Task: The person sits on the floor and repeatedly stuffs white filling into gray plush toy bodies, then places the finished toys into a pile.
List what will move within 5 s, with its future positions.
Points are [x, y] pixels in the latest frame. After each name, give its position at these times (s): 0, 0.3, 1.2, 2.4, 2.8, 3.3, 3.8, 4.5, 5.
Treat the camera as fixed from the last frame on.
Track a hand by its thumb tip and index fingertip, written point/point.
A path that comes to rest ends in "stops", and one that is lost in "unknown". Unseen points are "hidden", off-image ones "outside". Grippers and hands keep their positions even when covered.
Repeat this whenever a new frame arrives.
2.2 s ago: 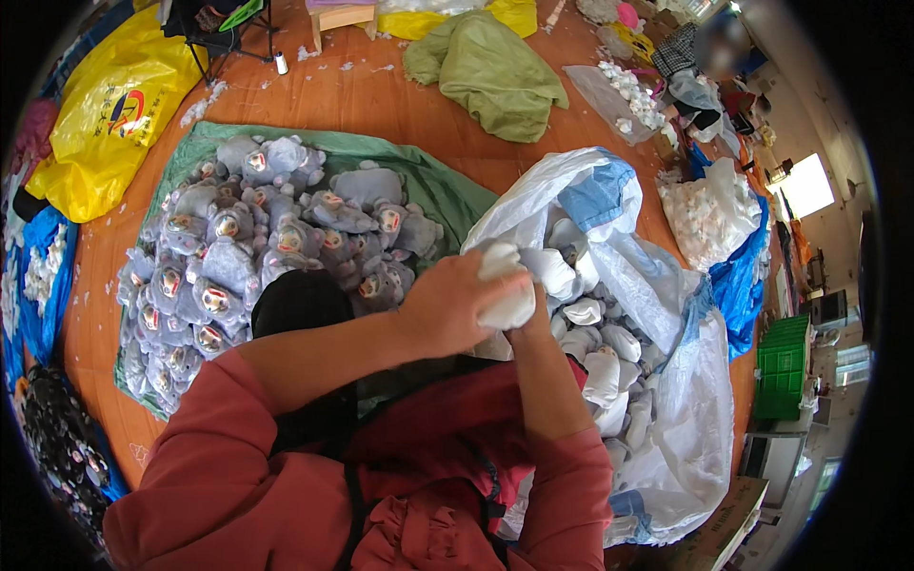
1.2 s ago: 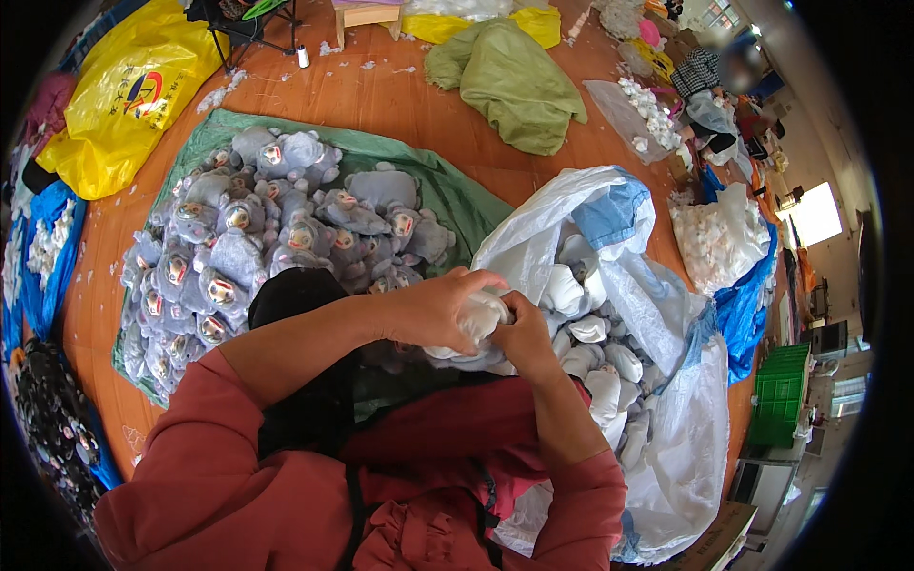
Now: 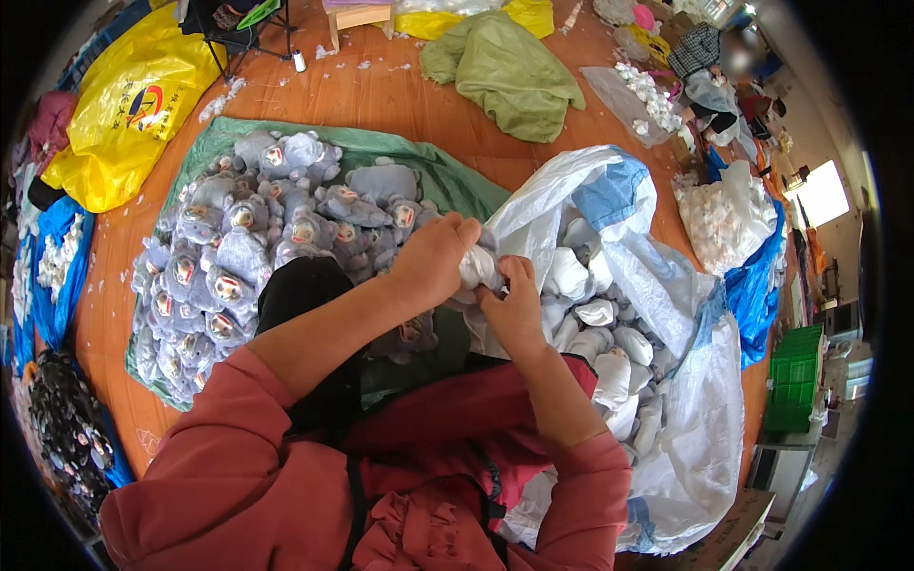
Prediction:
gray plush toy with white lining: [477, 270] [460, 292] [491, 288] [515, 289] [495, 258] [470, 267] [464, 298] [453, 297] [447, 324]
left hand: [459, 258]/[467, 240] [454, 287]/[467, 255] [477, 295]/[491, 279] [491, 308]/[499, 280] [471, 266]/[478, 239] [448, 252]/[458, 232] [443, 296]/[449, 290] [439, 293]/[458, 290] [444, 310]/[461, 321]
right hand: [476, 292]/[493, 270] [454, 305]/[472, 264] [468, 286]/[489, 276] [514, 272]/[530, 260] [494, 281]/[514, 271] [504, 292]/[512, 270] [492, 316]/[496, 295] [503, 297]/[502, 287] [480, 306]/[476, 292]

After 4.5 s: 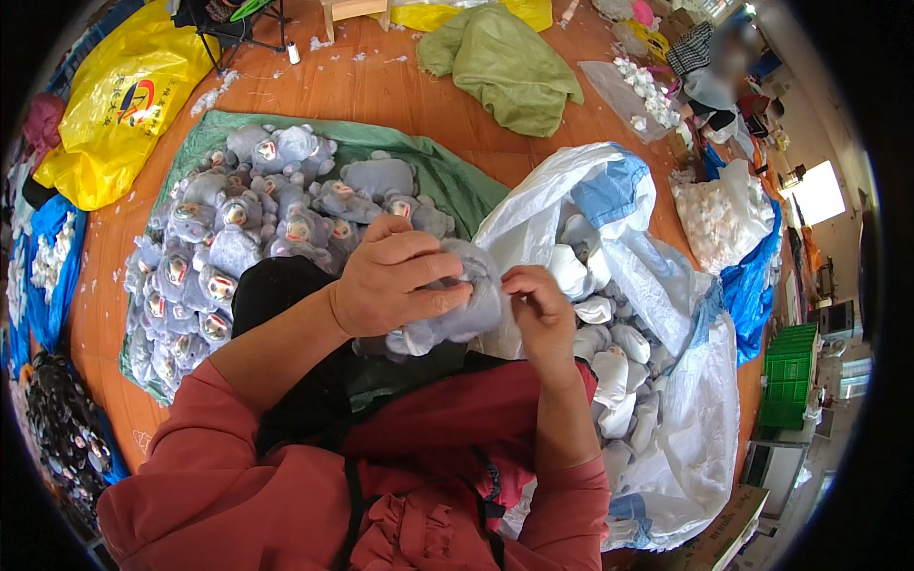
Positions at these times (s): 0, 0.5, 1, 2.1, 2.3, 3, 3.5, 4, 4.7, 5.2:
gray plush toy with white lining: [454, 300] [448, 327] [449, 337] [482, 321] [462, 291] [453, 290] [465, 266] [452, 262] [453, 303] [449, 314]
left hand: [441, 297]/[460, 294] [446, 314]/[463, 326] [446, 301]/[471, 295] [447, 297]/[477, 266] [447, 263]/[465, 240] [441, 269]/[452, 252] [422, 235]/[443, 233] [414, 248]/[435, 215] [431, 282]/[449, 269] [427, 290]/[437, 265]
right hand: [505, 299]/[505, 289] [481, 308]/[476, 293] [482, 313]/[476, 306] [575, 283]/[585, 283] [558, 272]/[562, 259] [510, 286]/[512, 269] [557, 269]/[563, 268] [553, 267]/[560, 260] [488, 298]/[496, 288] [478, 306]/[477, 292]

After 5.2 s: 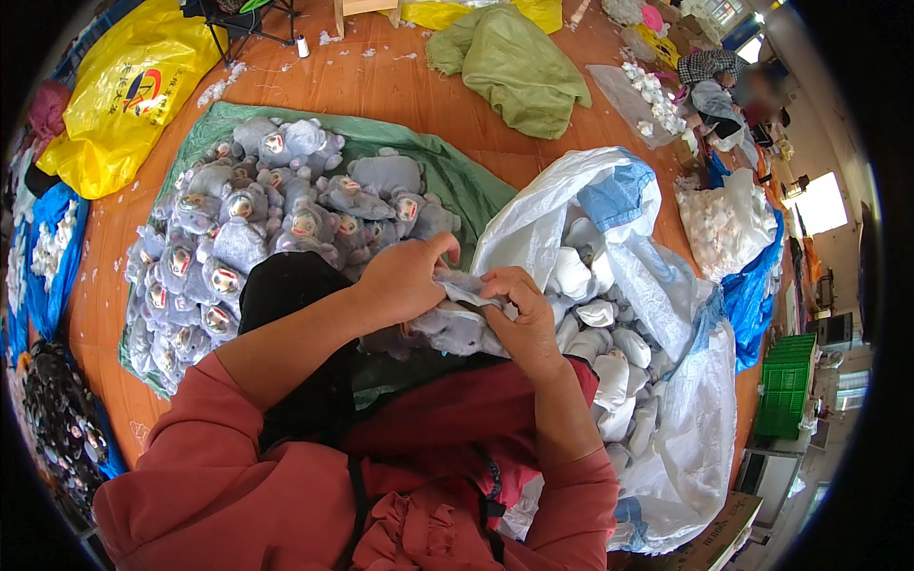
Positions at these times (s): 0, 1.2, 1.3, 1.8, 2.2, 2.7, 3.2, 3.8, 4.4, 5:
gray plush toy with white lining: [457, 313] [458, 312] [464, 310] [466, 316] [459, 312] [459, 321] [468, 316] [464, 325] [461, 306] [490, 296]
left hand: [436, 289]/[446, 263] [438, 289]/[458, 278] [439, 287]/[459, 273] [455, 279]/[471, 264] [451, 279]/[456, 265] [451, 296]/[452, 282] [459, 287]/[465, 272] [459, 300]/[454, 289] [449, 280]/[445, 270] [465, 325]/[484, 273]
right hand: [486, 306]/[486, 291] [497, 291]/[498, 289] [499, 290]/[502, 289] [497, 288]/[500, 288] [482, 294]/[491, 288] [479, 300]/[492, 293] [489, 291]/[501, 285] [483, 301]/[488, 284] [493, 303]/[490, 282] [519, 291]/[516, 270]

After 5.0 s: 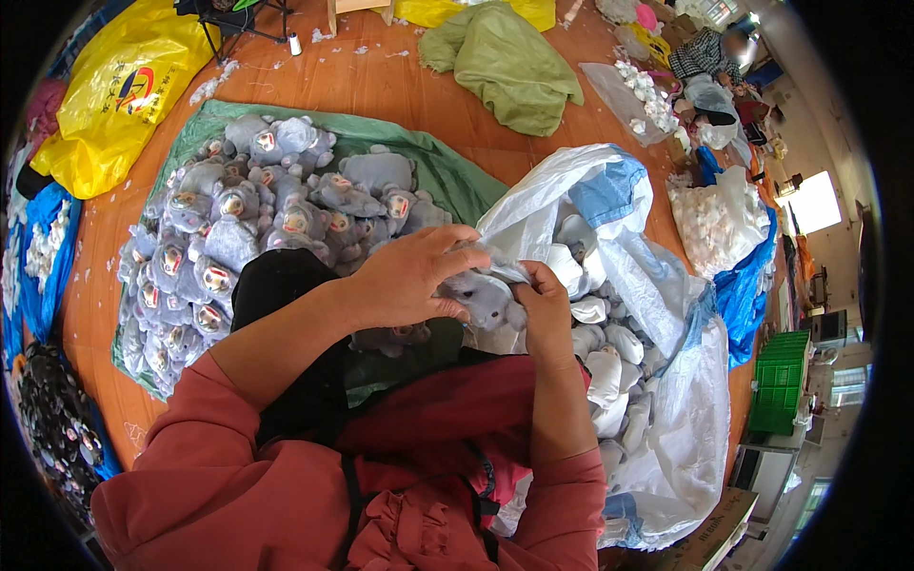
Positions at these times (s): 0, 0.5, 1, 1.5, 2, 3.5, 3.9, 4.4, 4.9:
gray plush toy with white lining: [481, 293] [486, 297] [456, 316] [484, 300] [498, 276] [468, 255] [254, 223] [259, 206] [259, 206]
left hand: [456, 321]/[475, 269] [458, 300]/[451, 279] [466, 261]/[444, 263] [471, 269]/[464, 249] [458, 283]/[468, 249] [462, 228]/[461, 216] [256, 222]/[251, 202] [276, 255]/[282, 228] [319, 203]/[329, 178]
right hand: [511, 288]/[507, 267] [518, 277]/[516, 263] [510, 273]/[492, 272] [558, 258]/[535, 254] [555, 272]/[545, 254] [583, 260]/[580, 248] [559, 263]/[555, 254] [560, 275]/[557, 264] [591, 432]/[591, 429]

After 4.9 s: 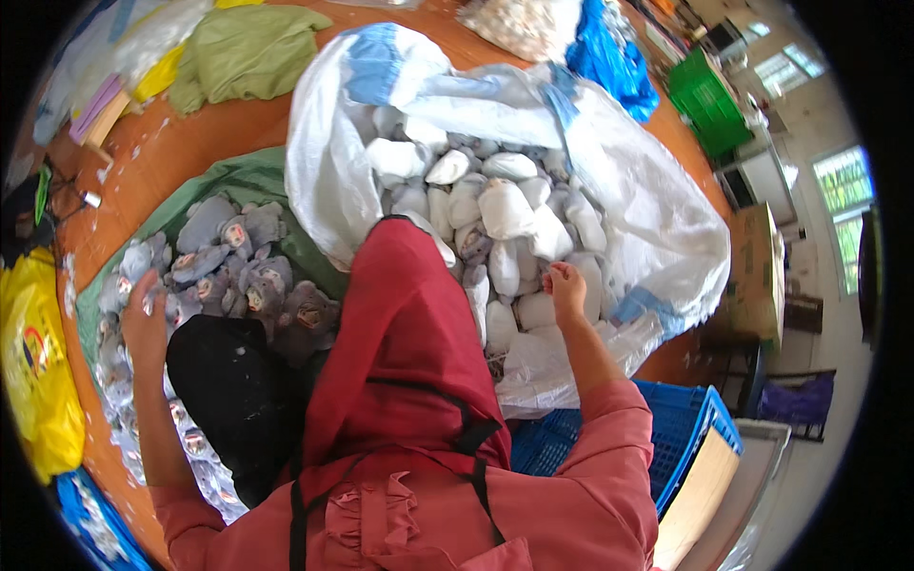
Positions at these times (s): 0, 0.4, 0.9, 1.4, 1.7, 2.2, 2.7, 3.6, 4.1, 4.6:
gray plush toy with white lining: [477, 293] [470, 293] [502, 232] [224, 224] [276, 270] [315, 233] [317, 212] [262, 260] [303, 209] [303, 199]
left hand: [163, 297]/[156, 274] [287, 253]/[296, 224] [290, 264]/[292, 238] [231, 217]/[206, 181] [259, 227]/[280, 236] [287, 229]/[292, 216] [323, 226]/[278, 199] [272, 218]/[264, 204] [325, 229]/[296, 181] [325, 235]/[323, 186]
right hand: [548, 264]/[547, 261] [459, 319]/[481, 296] [505, 265]/[513, 242] [290, 195]/[279, 173] [307, 237]/[286, 205] [341, 179]/[330, 191] [325, 186]/[316, 194] [283, 250]/[277, 211] [308, 199]/[308, 195] [327, 161]/[312, 177]

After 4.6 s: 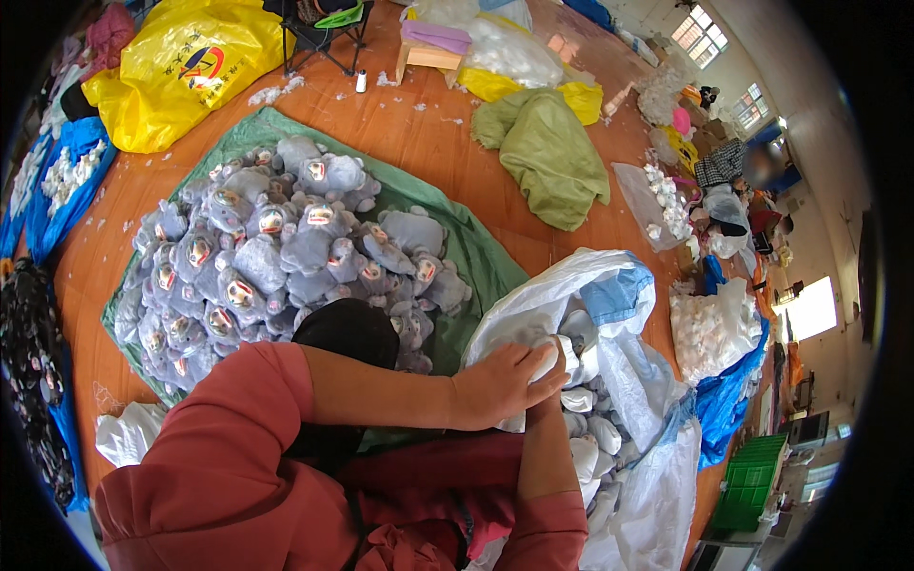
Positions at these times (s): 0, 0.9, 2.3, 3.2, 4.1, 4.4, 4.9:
gray plush toy with white lining: [540, 360] [502, 336] [493, 333] [480, 370] [477, 394] [503, 381] [500, 382]
left hand: [527, 393]/[565, 376] [497, 304]/[511, 288] [481, 322]/[499, 320] [479, 343]/[503, 347] [483, 380]/[503, 384] [484, 378]/[503, 375] [476, 355]/[489, 357]
right hand: [555, 339]/[536, 335] [490, 355]/[502, 346] [524, 368]/[526, 364] [516, 382]/[518, 401] [516, 363]/[522, 361] [546, 352]/[551, 353] [549, 349]/[553, 350]

